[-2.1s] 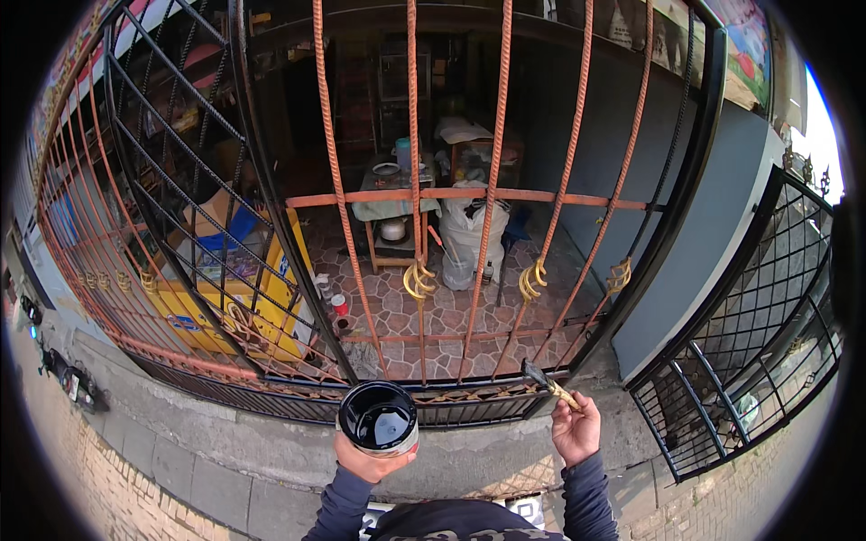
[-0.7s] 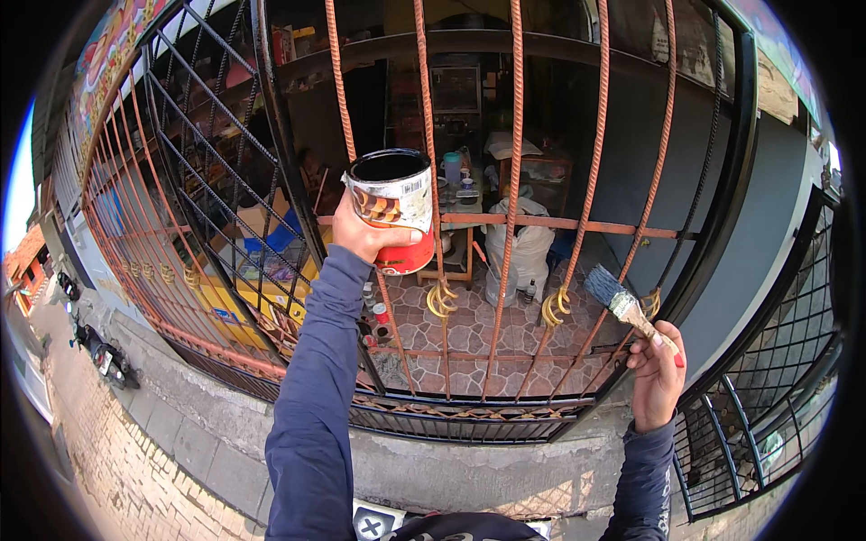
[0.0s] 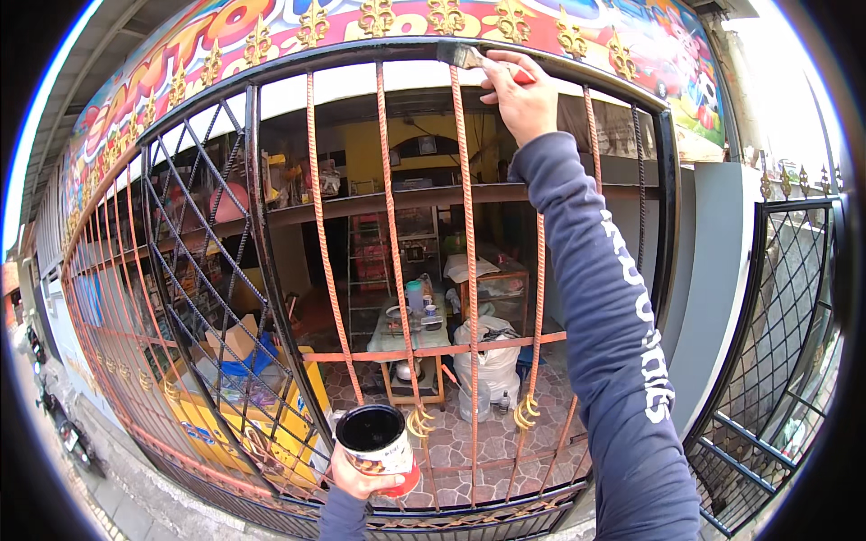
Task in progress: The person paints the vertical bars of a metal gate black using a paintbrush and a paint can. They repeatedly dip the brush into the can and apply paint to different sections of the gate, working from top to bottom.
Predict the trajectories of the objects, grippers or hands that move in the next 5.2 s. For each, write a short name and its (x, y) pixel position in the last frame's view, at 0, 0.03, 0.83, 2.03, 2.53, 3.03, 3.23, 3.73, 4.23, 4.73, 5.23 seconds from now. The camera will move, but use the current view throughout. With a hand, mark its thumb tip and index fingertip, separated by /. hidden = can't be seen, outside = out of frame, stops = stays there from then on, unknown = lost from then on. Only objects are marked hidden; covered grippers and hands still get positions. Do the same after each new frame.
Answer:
open can of black paint: (376, 446) (375, 456) (355, 520) (347, 527) (353, 524) (360, 523) (359, 525) (296, 521) (377, 531) (379, 536) (373, 539)
wooden paintbrush with red tip: (483, 62) (472, 56) (429, 49) (431, 51) (441, 45) (466, 27) (473, 52) (480, 77) (519, 49) (535, 44) (569, 70)
left hand: (405, 472)/(371, 419) (404, 485)/(372, 432) outside/(351, 523) outside/(348, 536) outside/(352, 536) outside/(359, 535) outside/(354, 535) outside/(364, 536) outside/(369, 538) outside outside
right hand: (498, 70)/(497, 65) (480, 62)/(480, 56) (433, 74)/(435, 56) (413, 77)/(414, 63) (408, 78)/(407, 65) (444, 64)/(440, 56) (478, 79)/(469, 71) (474, 107)/(469, 99) (505, 87)/(503, 80) (538, 62)/(531, 57) (575, 77)/(568, 70)

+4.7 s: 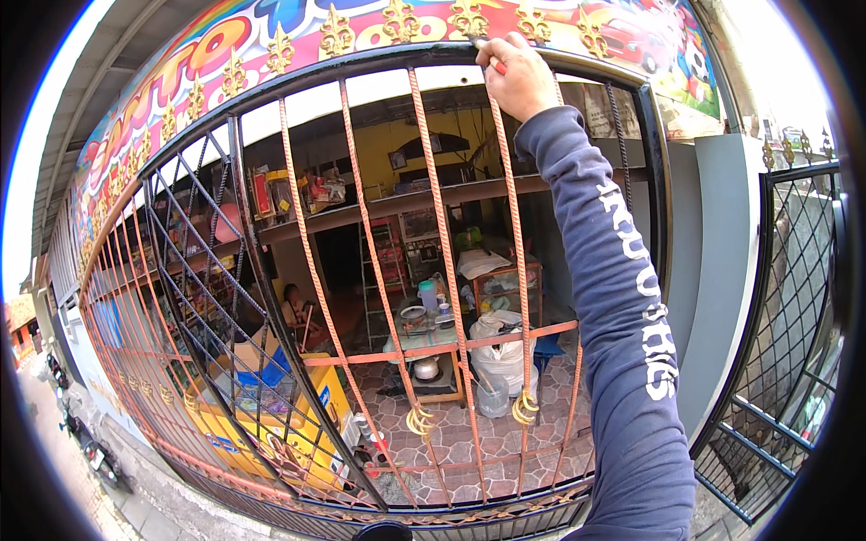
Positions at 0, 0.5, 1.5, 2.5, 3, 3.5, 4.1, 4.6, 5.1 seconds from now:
open can of black paint: (382, 534) (377, 537) (385, 532) (397, 534) outside (384, 540) (344, 535) (338, 528) (323, 526)
wooden paintbrush with red tip: (484, 51) (524, 72) (561, 39) (598, 93) (540, 68) (381, 56) (344, 42) (308, 106) (287, 88)
left hand: outside outside outside outside outside outside outside outside/(347, 539) outside/(322, 525)
right hand: (489, 69)/(482, 65) (531, 78)/(523, 72) (564, 48)/(556, 41) (600, 102)/(595, 93) (551, 80)/(540, 76) (395, 73)/(382, 70) (352, 58)/(343, 56) (317, 122)/(309, 121) (298, 117)/(288, 116)

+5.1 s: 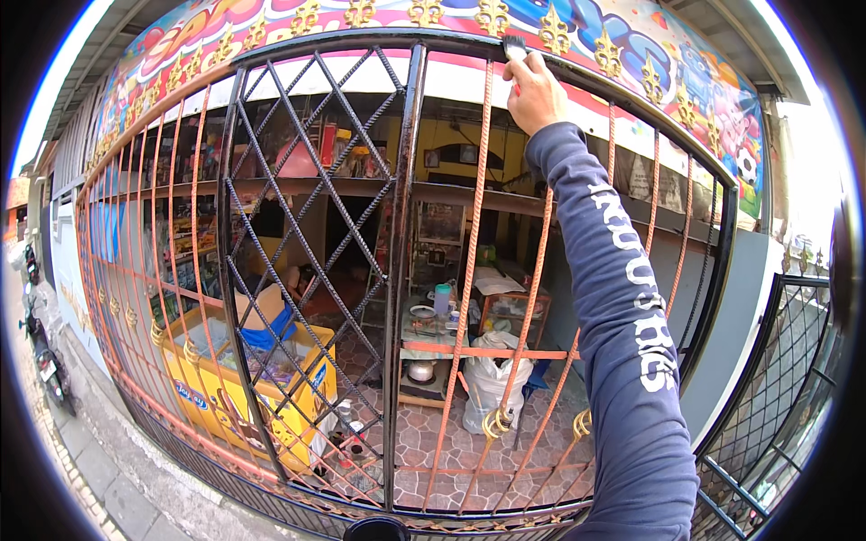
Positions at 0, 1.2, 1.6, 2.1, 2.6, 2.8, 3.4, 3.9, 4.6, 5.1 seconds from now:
open can of black paint: (375, 532) (360, 533) (346, 529) (339, 533) (344, 535) (342, 538) (345, 537) outside outside outside
wooden paintbrush with red tip: (517, 57) (476, 79) (458, 46) (446, 68) (460, 53) (467, 52) (501, 25) (490, 50) (498, 47) (555, 446)
left hand: outside/(371, 530) outside/(359, 534) outside/(350, 534) outside/(350, 537) outside/(348, 540) outside outside outside outside outside
right hand: (511, 89)/(504, 82) (472, 88)/(465, 81) (454, 50)/(467, 51) (435, 73)/(445, 73) (459, 60)/(468, 61) (463, 54)/(471, 56) (498, 6)/(513, 15) (493, 55)/(503, 55) (496, 52)/(493, 45) (579, 461)/(576, 452)

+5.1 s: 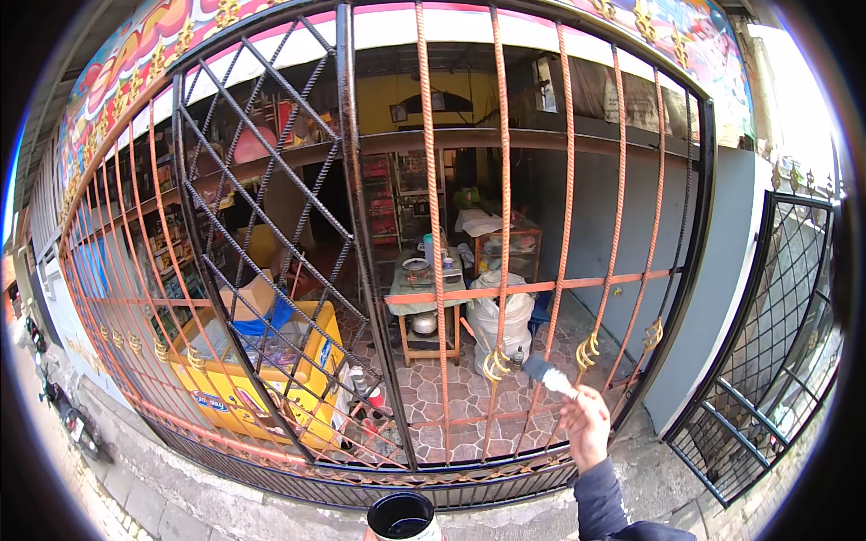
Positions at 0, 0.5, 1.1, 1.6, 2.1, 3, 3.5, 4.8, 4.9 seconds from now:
open can of black paint: (402, 521) (517, 473) (578, 471) (579, 469) (566, 469) (509, 495) (493, 503) (478, 504) (479, 504)
wooden paintbrush with red tip: (558, 383) (620, 421) (659, 415) (659, 417) (630, 432) (548, 461) (535, 475) (510, 470) (517, 466)
left hand: outside/(407, 510) (543, 510)/(518, 456) (601, 498)/(569, 456) (597, 498)/(568, 452) (573, 492)/(536, 449) (513, 509)/(474, 471) (501, 518)/(456, 480) (483, 521)/(444, 490) (481, 521)/(442, 491)
right hand: (584, 396)/(581, 387) (646, 427)/(634, 421) (688, 403)/(674, 404) (686, 401)/(675, 403) (631, 443)/(628, 428) (548, 472)/(544, 461) (541, 485)/(531, 478) (500, 472)/(508, 465) (510, 460)/(515, 454)

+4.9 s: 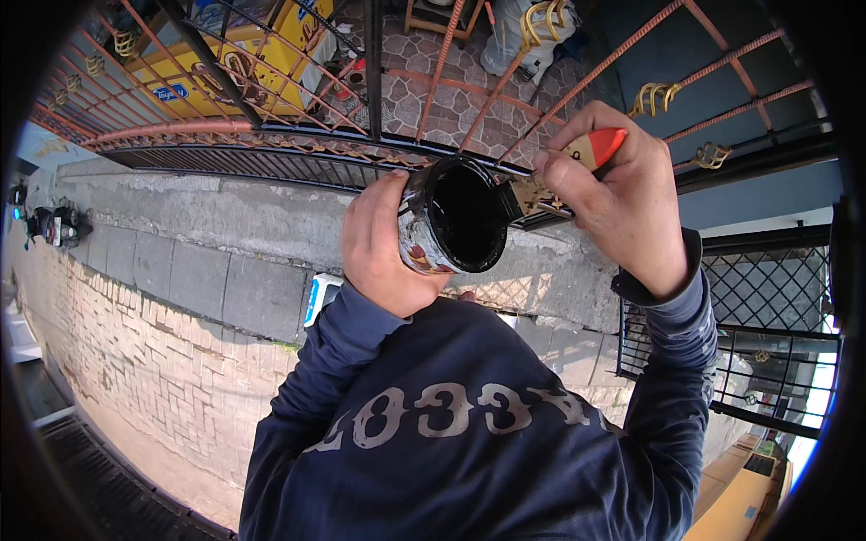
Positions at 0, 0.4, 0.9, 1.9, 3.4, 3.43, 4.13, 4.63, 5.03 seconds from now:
open can of black paint: (452, 216) (446, 210) (439, 215) (446, 213) (444, 216) (445, 219) (552, 196) (606, 231) (548, 254)
wooden paintbrush with red tip: (555, 176) (554, 173) (561, 208) (556, 206) (579, 234) (589, 229) (694, 216) (780, 194) hidden
left hand: (445, 246)/(402, 171) (442, 240)/(397, 168) (433, 246)/(389, 173) (440, 244)/(396, 172) (454, 252)/(406, 174) (463, 252)/(413, 172) (558, 254)/(530, 157) (611, 295)/(605, 202) (568, 293)/(535, 218)
right hand: (549, 158)/(560, 152) (554, 156)/(566, 148) (584, 221)/(580, 200) (546, 206)/(574, 189) (595, 261)/(586, 250) (592, 251)/(584, 231) (713, 227)/(710, 215) (784, 234)/(786, 222) unknown

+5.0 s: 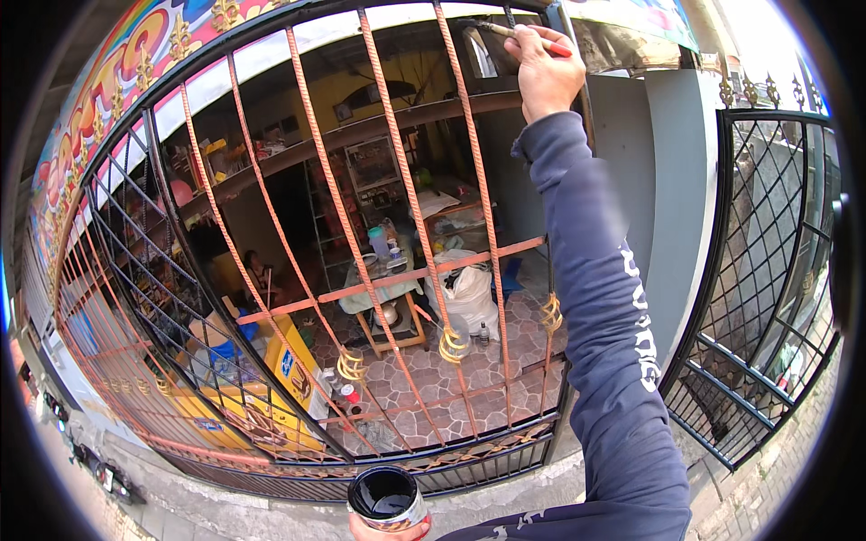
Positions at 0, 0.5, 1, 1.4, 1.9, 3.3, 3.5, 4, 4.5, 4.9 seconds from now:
open can of black paint: (387, 502) (366, 511) (370, 509) (376, 508) (379, 510) (394, 512) (397, 510) (398, 507) (398, 508) (409, 503)
wooden paintbrush with red tip: (505, 31) (457, 6) (457, 9) (466, 8) (470, 10) (450, 35) (458, 37) (457, 45) (453, 39) (436, 5)
left hand: (421, 520)/(370, 485) (408, 529)/(361, 501) (412, 527)/(371, 502) (415, 525)/(375, 502) (420, 528)/(379, 502) (430, 529)/(393, 506) (434, 530)/(399, 506) (436, 528)/(401, 502) (434, 529)/(398, 506) (428, 521)/(416, 500)
right hand: (520, 24)/(525, 28) (467, 1)/(476, 2) (463, 7)/(476, 8) (471, 4)/(482, 6) (466, 15)/(472, 10) (453, 44)/(448, 41) (460, 45)/(453, 40) (453, 56)/(447, 52) (448, 42)/(450, 36) (439, 12)/(439, 11)

